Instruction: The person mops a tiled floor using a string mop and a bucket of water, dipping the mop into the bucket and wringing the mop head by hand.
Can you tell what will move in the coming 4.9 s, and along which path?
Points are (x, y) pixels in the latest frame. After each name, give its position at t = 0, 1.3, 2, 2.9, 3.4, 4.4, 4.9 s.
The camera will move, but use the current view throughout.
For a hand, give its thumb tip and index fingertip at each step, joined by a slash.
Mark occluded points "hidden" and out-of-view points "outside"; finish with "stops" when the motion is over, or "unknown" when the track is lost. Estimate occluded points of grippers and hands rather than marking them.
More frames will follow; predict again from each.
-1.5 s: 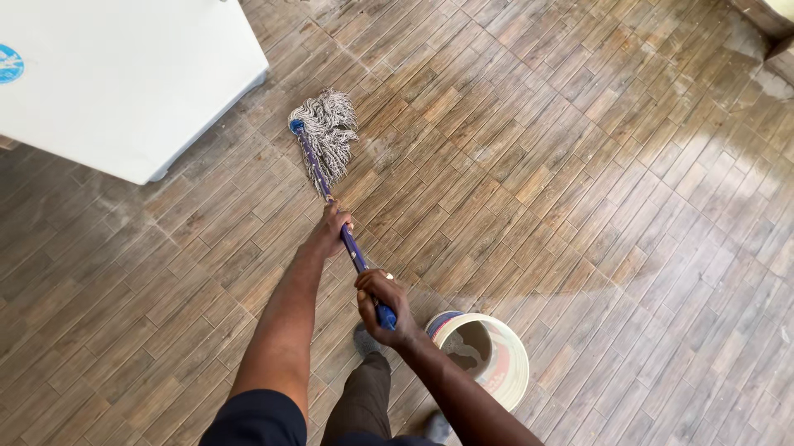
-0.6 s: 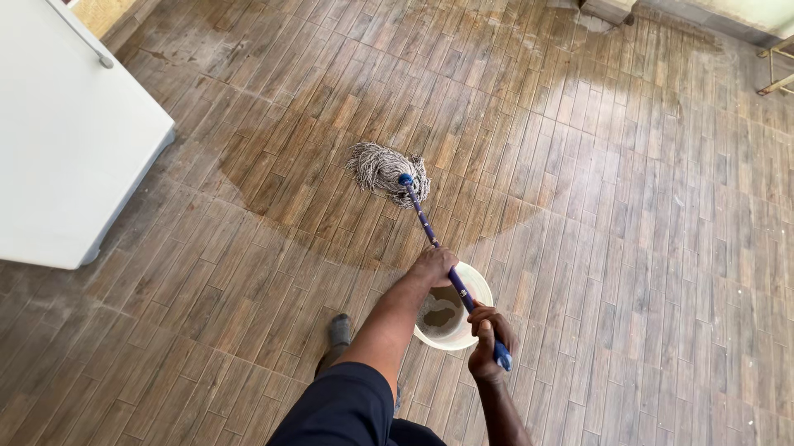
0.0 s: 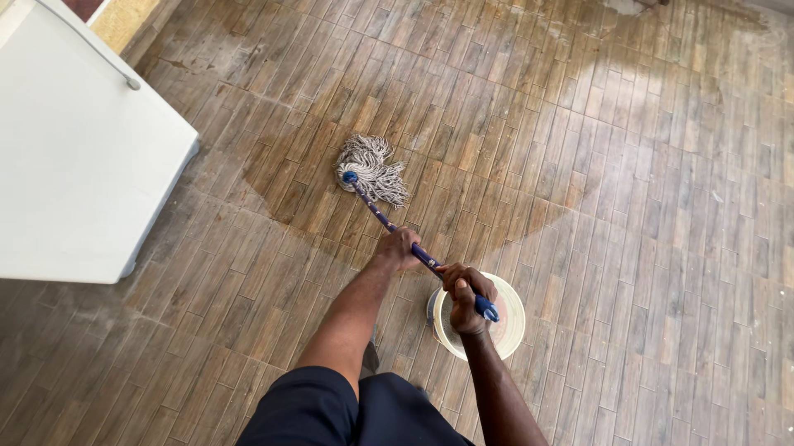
string mop with blue handle: (381, 217) (426, 160) (419, 174) (225, 300) (280, 246) (279, 126) (250, 94)
left hand: (423, 251)/(414, 252) (469, 210)/(466, 211) (466, 209)/(459, 213) (310, 277)/(302, 284) (359, 227)/(354, 240) (327, 167)/(324, 169) (304, 136)/(301, 133)
right hand: (460, 280)/(453, 290) (505, 238)/(498, 245) (530, 214)/(523, 226) (337, 297)/(340, 308) (403, 255)/(403, 267) (329, 183)/(329, 192) (287, 134)/(289, 145)

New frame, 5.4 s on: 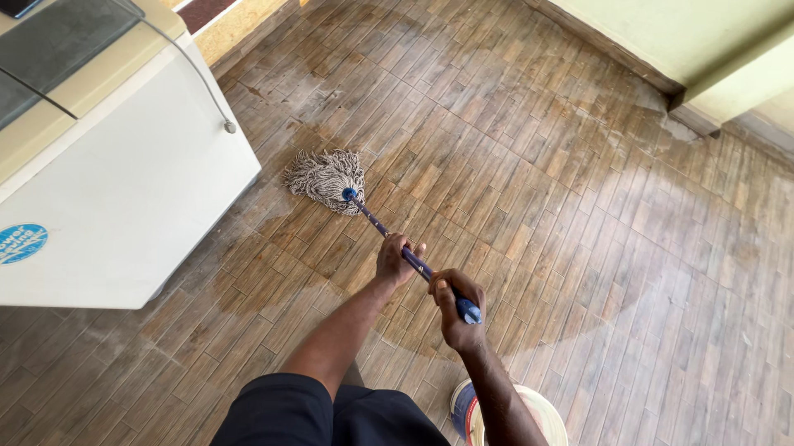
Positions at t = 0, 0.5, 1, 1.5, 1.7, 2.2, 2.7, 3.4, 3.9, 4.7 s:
string mop with blue handle: (375, 222) (387, 246) (384, 158) (396, 124) (370, 128) (319, 147) (414, 195) (396, 226) (316, 191) (376, 82)
left hand: (425, 246)/(408, 254) (397, 276)/(396, 273) (397, 200)/(394, 201) (414, 170)/(410, 172) (403, 178)/(395, 178) (363, 188)/(358, 191) (443, 241)/(435, 243) (434, 264)/(424, 265) (362, 224)/(354, 231) (396, 123)/(393, 124)
right hand: (441, 281)/(433, 289) (407, 340)/(404, 345) (393, 218)/(387, 222) (434, 165)/(425, 176) (436, 165)/(427, 174) (403, 178)/(396, 187) (494, 256)/(485, 266) (510, 280)/(501, 292) (417, 222)/(413, 230) (421, 118)/(416, 130)

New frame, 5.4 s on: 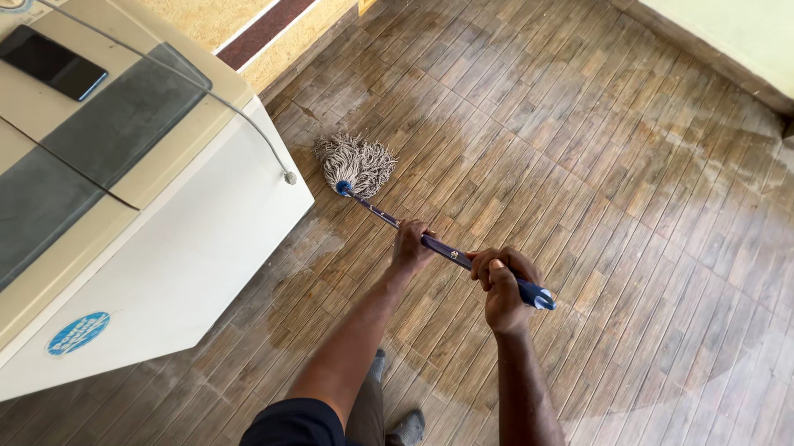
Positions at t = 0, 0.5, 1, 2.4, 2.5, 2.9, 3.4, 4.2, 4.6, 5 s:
string mop with blue handle: (386, 217) (375, 161) (372, 111) (358, 108) (356, 120) (347, 160) (334, 170) (364, 190) (372, 188) (389, 106)
left hand: (434, 235)/(425, 243) (409, 197)/(403, 205) (396, 149)/(392, 153) (391, 135)/(387, 143) (391, 147)/(386, 154) (397, 179)/(386, 189) (377, 210)/(372, 217) (401, 227)/(396, 229) (400, 232)/(397, 233) (411, 145)/(410, 146)
right hand: (496, 267)/(491, 279) (432, 232)/(427, 241) (409, 157)/(408, 169) (432, 125)/(426, 137) (441, 127)/(437, 138) (442, 167)/(444, 175) (429, 243)/(426, 250) (435, 274)/(426, 281) (422, 288)/(419, 298) (445, 156)/(443, 169)

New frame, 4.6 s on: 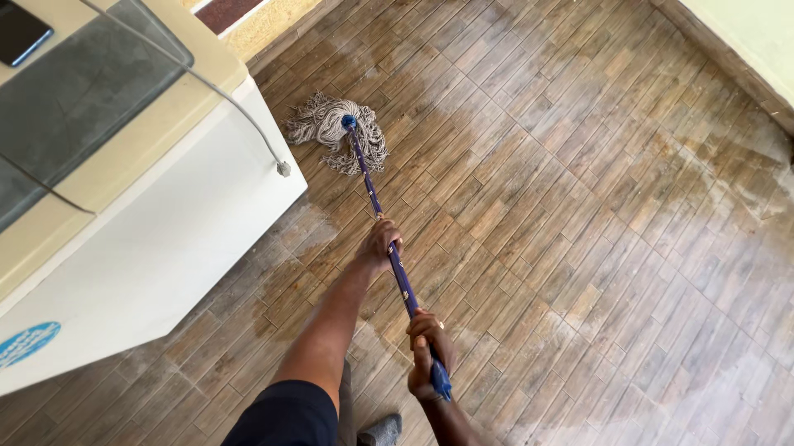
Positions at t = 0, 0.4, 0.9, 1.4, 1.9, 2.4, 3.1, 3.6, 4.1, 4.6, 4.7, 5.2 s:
string mop with blue handle: (373, 198) (400, 102) (406, 47) (419, 137) (407, 147) (410, 61) (440, 112) (415, 209) (385, 167) (413, 65) (420, 54) (432, 70)
left hand: (400, 242)/(397, 243) (420, 145)/(418, 145) (423, 106)/(412, 73) (447, 197)/(434, 176) (433, 193)/(428, 194) (422, 106)/(422, 109) (456, 167)/(452, 169) (477, 216)/(465, 212) (430, 185)/(423, 195) (445, 111)/(441, 119) (446, 101)/(441, 105) (468, 113)/(460, 123)
right hand: (423, 334)/(418, 341) (463, 180)/(458, 193) (444, 110)/(439, 122) (474, 224)/(466, 235) (453, 241)/(449, 255) (436, 119)/(432, 132) (487, 200)/(478, 208) (568, 426)/(558, 444) (460, 242)/(459, 260) (465, 135)/(469, 150) (468, 119)/(469, 134) (529, 133)/(525, 151)

